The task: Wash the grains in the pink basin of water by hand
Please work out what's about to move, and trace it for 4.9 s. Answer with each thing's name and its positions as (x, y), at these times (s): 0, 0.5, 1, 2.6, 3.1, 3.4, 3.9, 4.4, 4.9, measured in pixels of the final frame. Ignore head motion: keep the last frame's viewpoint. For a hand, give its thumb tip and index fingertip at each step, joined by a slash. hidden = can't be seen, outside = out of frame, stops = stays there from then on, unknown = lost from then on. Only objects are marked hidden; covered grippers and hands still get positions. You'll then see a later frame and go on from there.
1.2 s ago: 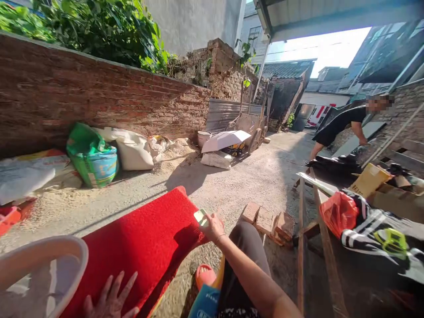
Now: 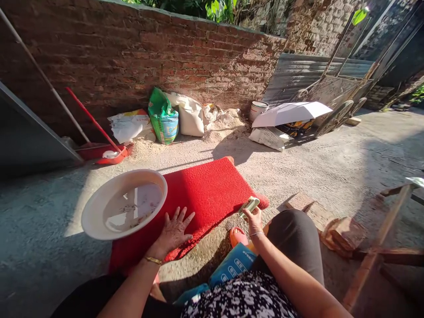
pale green scrub brush: (250, 206) (250, 210) (233, 222) hidden (224, 212) (224, 212) (180, 230) (213, 203) (198, 202)
right hand: (245, 208)/(249, 204) (244, 212)/(244, 212) (228, 231)/(232, 219) unknown

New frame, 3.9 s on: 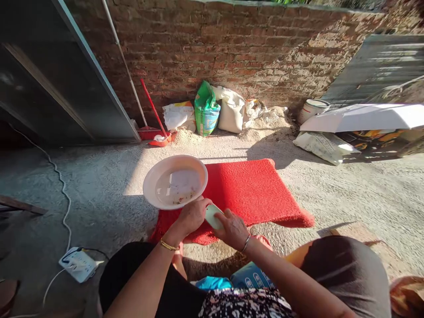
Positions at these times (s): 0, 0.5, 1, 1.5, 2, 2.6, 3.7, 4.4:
pale green scrub brush: (214, 216) (249, 200) (233, 195) (237, 200) (294, 200) (310, 201) (220, 184) (242, 173)
left hand: (204, 203)/(211, 204) (207, 223)/(211, 217) (214, 231)/(220, 214) (219, 223)/(220, 202) (219, 222)/(219, 202) (220, 222)/(220, 202) (219, 223)/(219, 203) (220, 226)/(220, 204)
right hand: (215, 227)/(216, 214) (248, 211)/(251, 203) (234, 206)/(236, 197) (240, 211)/(241, 200) (290, 211)/(295, 199) (307, 210)/(310, 200) (220, 192)/(221, 183) (240, 179)/(242, 174)

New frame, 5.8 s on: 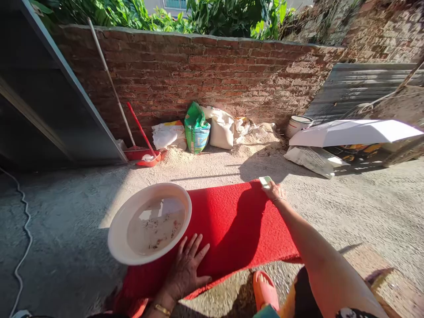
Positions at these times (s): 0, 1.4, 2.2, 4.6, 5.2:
pale green scrub brush: (266, 183) (192, 193) (251, 198) (371, 228) (287, 213)
left hand: (207, 278)/(209, 246) (208, 281)/(209, 246) (206, 273)/(208, 244) (205, 268)/(206, 243) (210, 278)/(209, 245)
right hand: (264, 187)/(269, 184) (190, 200)/(193, 195) (248, 206)/(250, 201) (377, 226)/(364, 228) unknown

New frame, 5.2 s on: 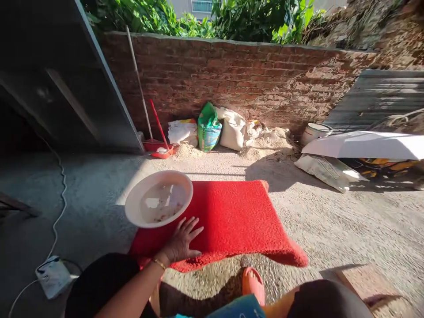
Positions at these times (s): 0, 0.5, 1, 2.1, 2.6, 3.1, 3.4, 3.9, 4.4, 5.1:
pale green scrub brush: (278, 210) (226, 193) (225, 199) (253, 237) (274, 252) (247, 244) (184, 235) (199, 218) (268, 216) (240, 209)
left hand: (199, 253)/(203, 227) (200, 257)/(203, 228) (199, 254)/(202, 228) (183, 246)/(193, 226) (182, 247)/(193, 226) (176, 248)/(187, 233) (155, 246)/(160, 250) (155, 247)/(159, 251) (162, 250)/(164, 248) (167, 245)/(171, 242)

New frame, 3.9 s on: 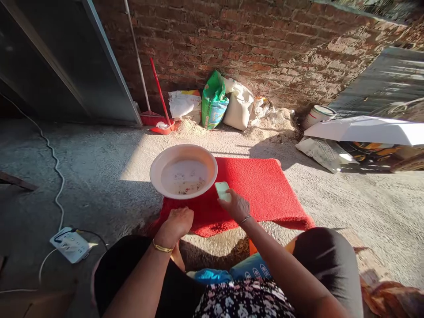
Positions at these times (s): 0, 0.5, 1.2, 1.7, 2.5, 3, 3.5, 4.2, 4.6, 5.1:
pale green scrub brush: (223, 192) (287, 190) (261, 184) (256, 192) (287, 216) (308, 218) (321, 219) (288, 180) (230, 168) (230, 162)
left hand: (187, 218)/(189, 221) (194, 220)/(193, 219) (197, 216)/(197, 214) (216, 216)/(220, 199) (215, 217)/(220, 199) (215, 217)/(220, 199) (215, 216)/(220, 199) (215, 220)/(222, 201) (216, 221)/(222, 201) (218, 223)/(222, 202)
right hand: (219, 200)/(226, 193) (280, 195)/(288, 193) (260, 191)/(264, 186) (258, 203)/(260, 196) (289, 229)/(290, 213) (307, 218)/(309, 218) (321, 218)/(318, 219) (287, 183)/(287, 183) (231, 176)/(233, 170) (229, 168)/(233, 164)

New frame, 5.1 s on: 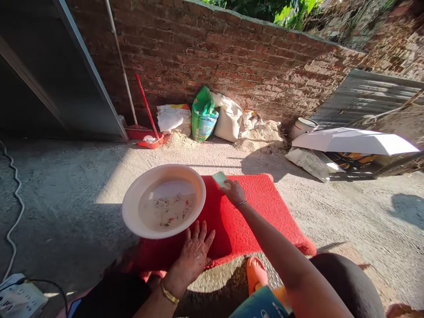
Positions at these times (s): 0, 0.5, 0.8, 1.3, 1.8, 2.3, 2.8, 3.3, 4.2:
pale green scrub brush: (221, 181) (268, 175) (277, 184) (279, 195) (255, 225) (228, 219) (232, 215) (234, 228) (199, 226)
left hand: (209, 259)/(214, 230) (205, 258)/(212, 233) (203, 257)/(213, 232) (203, 257)/(212, 232) (202, 260)/(212, 235) (162, 242)/(170, 231) (163, 233)/(170, 229) (179, 230)/(185, 229) (172, 231)/(179, 230)
right hand: (220, 188)/(224, 183) (266, 181)/(271, 179) (273, 190)/(277, 190) (275, 202)/(280, 201) (257, 236)/(261, 232) (223, 224)/(232, 229) (221, 222)/(230, 225) (226, 238)/(235, 238) (196, 225)/(198, 227)

